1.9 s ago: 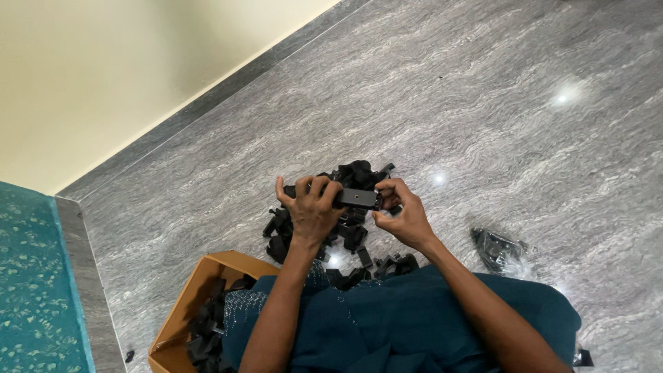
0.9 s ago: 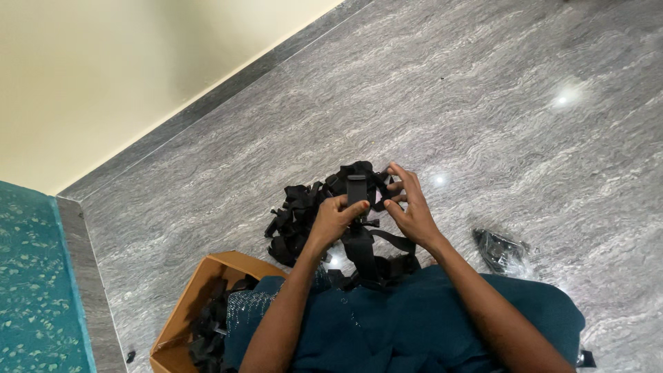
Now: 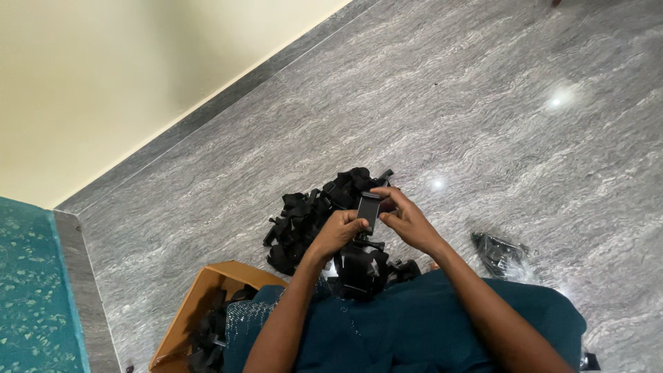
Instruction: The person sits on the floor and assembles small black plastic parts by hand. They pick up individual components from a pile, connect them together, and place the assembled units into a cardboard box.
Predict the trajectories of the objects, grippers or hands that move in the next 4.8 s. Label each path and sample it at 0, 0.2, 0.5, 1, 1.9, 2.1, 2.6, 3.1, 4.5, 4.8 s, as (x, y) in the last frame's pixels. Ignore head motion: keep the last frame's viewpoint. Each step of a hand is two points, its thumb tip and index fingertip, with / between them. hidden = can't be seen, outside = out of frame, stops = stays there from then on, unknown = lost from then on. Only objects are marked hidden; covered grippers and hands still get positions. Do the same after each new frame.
black head strap with phone clamp: (363, 234) (355, 222) (352, 220) (357, 221) (378, 234) (380, 234) (373, 226) (352, 217) (347, 220) (349, 224)
left hand: (369, 222)/(367, 232) (355, 207)/(360, 217) (349, 202)/(348, 217) (361, 210)/(364, 213) (393, 232)/(378, 231) (396, 232)/(381, 229) (380, 220)/(374, 214) (344, 195)/(354, 201) (323, 189)/(341, 192) (322, 193)/(351, 201)
right hand: (381, 217)/(373, 195) (374, 210)/(373, 197) (365, 227)/(363, 219) (367, 224)/(374, 228) (382, 201)/(383, 189) (384, 197)/(389, 184) (381, 206)/(374, 186) (364, 223)/(367, 213) (373, 211)/(371, 212) (365, 224)/(359, 225)

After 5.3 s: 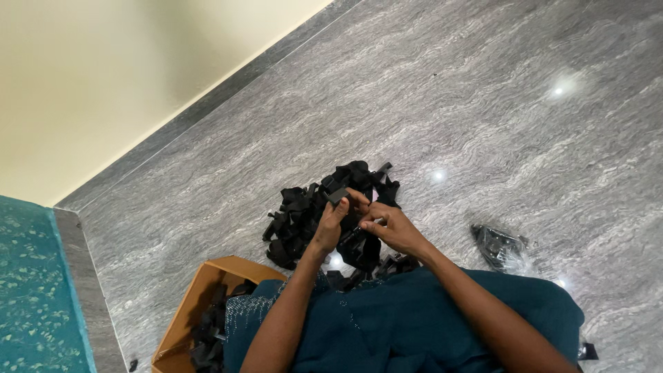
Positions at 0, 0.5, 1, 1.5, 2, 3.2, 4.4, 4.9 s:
black head strap with phone clamp: (349, 221) (348, 220) (348, 218) (362, 208) (335, 210) (383, 192) (351, 187) (352, 190)
left hand: (343, 198)/(364, 204) (320, 189)/(351, 196) (311, 188)/(326, 193) (368, 208)/(359, 193) (301, 183)/(314, 179) (362, 202)/(360, 197) (353, 198)/(340, 180) (356, 202)/(341, 182)
right hand: (361, 224)/(361, 227) (355, 238)/(355, 217) (348, 243)/(355, 199) (376, 206)/(368, 194) (387, 195)/(368, 192) (448, 172)/(412, 148) (390, 198)/(377, 168) (351, 246)/(351, 219)

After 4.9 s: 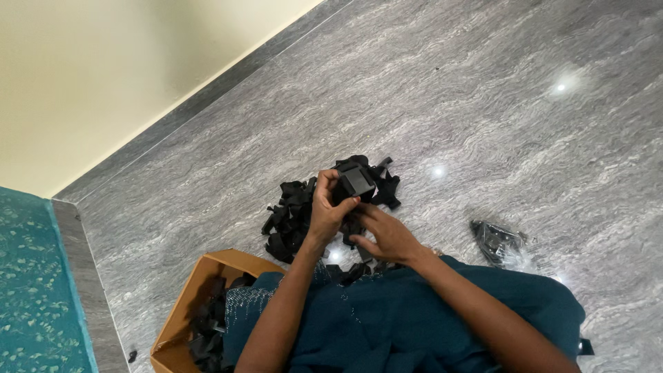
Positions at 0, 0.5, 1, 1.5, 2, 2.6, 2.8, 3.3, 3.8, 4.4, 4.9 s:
black head strap with phone clamp: (353, 186) (349, 186) (382, 196) (378, 206) (342, 191) (336, 190) (332, 191) (345, 191) (378, 205) (372, 204) (372, 211)
left hand: (357, 198)/(343, 178) (344, 208)/(326, 184) (369, 211)/(359, 200) (358, 208)/(346, 183) (325, 176)/(320, 167) (316, 174)/(309, 168) (312, 171)/(303, 166) (341, 194)/(339, 185) (366, 212)/(372, 210) (349, 204)/(359, 182) (361, 209)/(365, 205)
right hand: (352, 243)/(352, 217) (358, 241)/(355, 200) (387, 211)/(380, 190) (410, 219)/(367, 206) (382, 218)/(369, 206) (391, 212)/(378, 224) (388, 215)/(369, 221) (395, 184)/(381, 186) (380, 202)/(376, 198) (388, 198)/(380, 198) (382, 199)/(378, 201)

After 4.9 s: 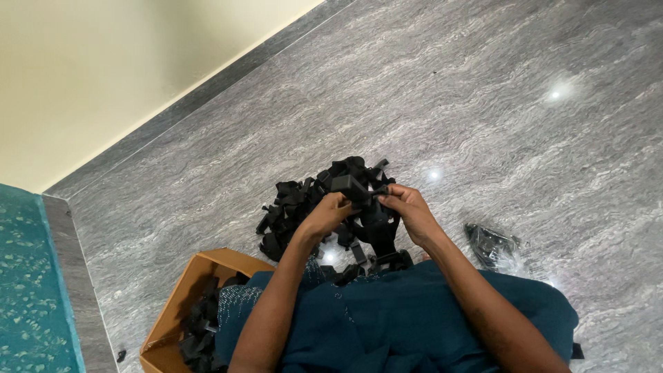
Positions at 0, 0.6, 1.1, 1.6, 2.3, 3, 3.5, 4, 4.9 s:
black head strap with phone clamp: (370, 210) (371, 216) (364, 216) (286, 203) (194, 347) hidden hidden hidden hidden
left hand: (359, 208)/(364, 204) (364, 216)/(371, 202) (351, 199)/(354, 200) (269, 180)/(277, 182) (184, 337)/(184, 338) (295, 187)/(293, 177) (345, 232)/(350, 220) (338, 244)/(345, 230) (352, 206)/(361, 201)
right hand: (380, 198)/(376, 199) (379, 202)/(372, 202) (376, 213)/(370, 195) (379, 191)/(381, 192) (377, 203)/(379, 203) (375, 207)/(377, 203) (395, 231)/(395, 222) (391, 234)/(390, 220) (394, 223)/(393, 210)

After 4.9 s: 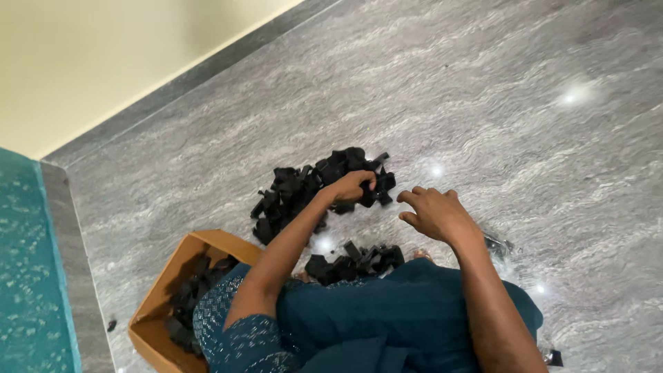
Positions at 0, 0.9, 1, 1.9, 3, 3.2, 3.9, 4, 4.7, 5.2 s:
black head strap with mounting plate: (365, 191) (366, 188) (372, 186) (362, 194) (354, 180) (365, 189) (368, 185) (368, 185) (367, 192) (376, 211)
left hand: (360, 192)/(370, 188) (334, 178)/(334, 165) (339, 180)/(341, 172) (350, 182)/(351, 168) (368, 196)/(364, 194) (370, 197)/(362, 180) (359, 191)/(361, 165) (360, 192)/(363, 167) (362, 191)/(363, 166) (363, 202)/(359, 178)
right hand: (403, 216)/(403, 202) (398, 188)/(398, 197) (405, 183)/(403, 192) (389, 189)/(388, 184) (369, 197)/(371, 183) (371, 195)/(376, 171) (389, 185)/(383, 178) (387, 186)/(382, 183) (377, 189)/(379, 184) (369, 207)/(359, 196)

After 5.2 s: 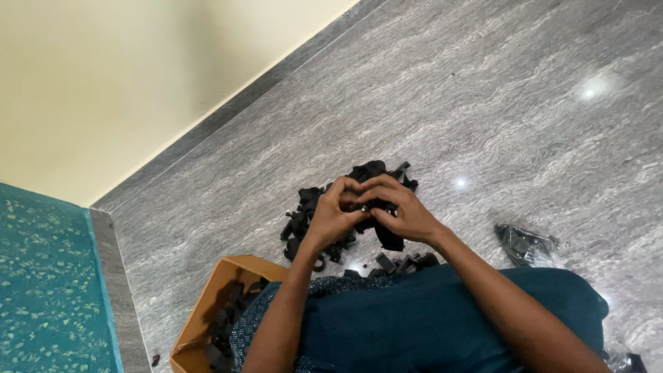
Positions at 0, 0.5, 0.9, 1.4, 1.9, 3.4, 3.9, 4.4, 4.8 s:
black head strap with mounting plate: (381, 218) (375, 216) (371, 215) (372, 215) (375, 216) (375, 218) (378, 217) (365, 214) (367, 217)
left hand: (367, 211)/(360, 189) (362, 202)/(361, 195) (359, 198)/(360, 194) (360, 196)/(358, 191) (365, 196)/(361, 190) (362, 198)/(365, 189) (372, 201)/(363, 192) (352, 187)/(351, 182) (357, 192)/(355, 187)
right hand: (374, 215)/(362, 206) (373, 203)/(369, 190) (372, 203)/(369, 191) (370, 202)/(370, 190) (373, 199)/(370, 191) (372, 205)/(372, 192) (374, 199)/(373, 189) (381, 184)/(368, 186) (373, 210)/(376, 210)

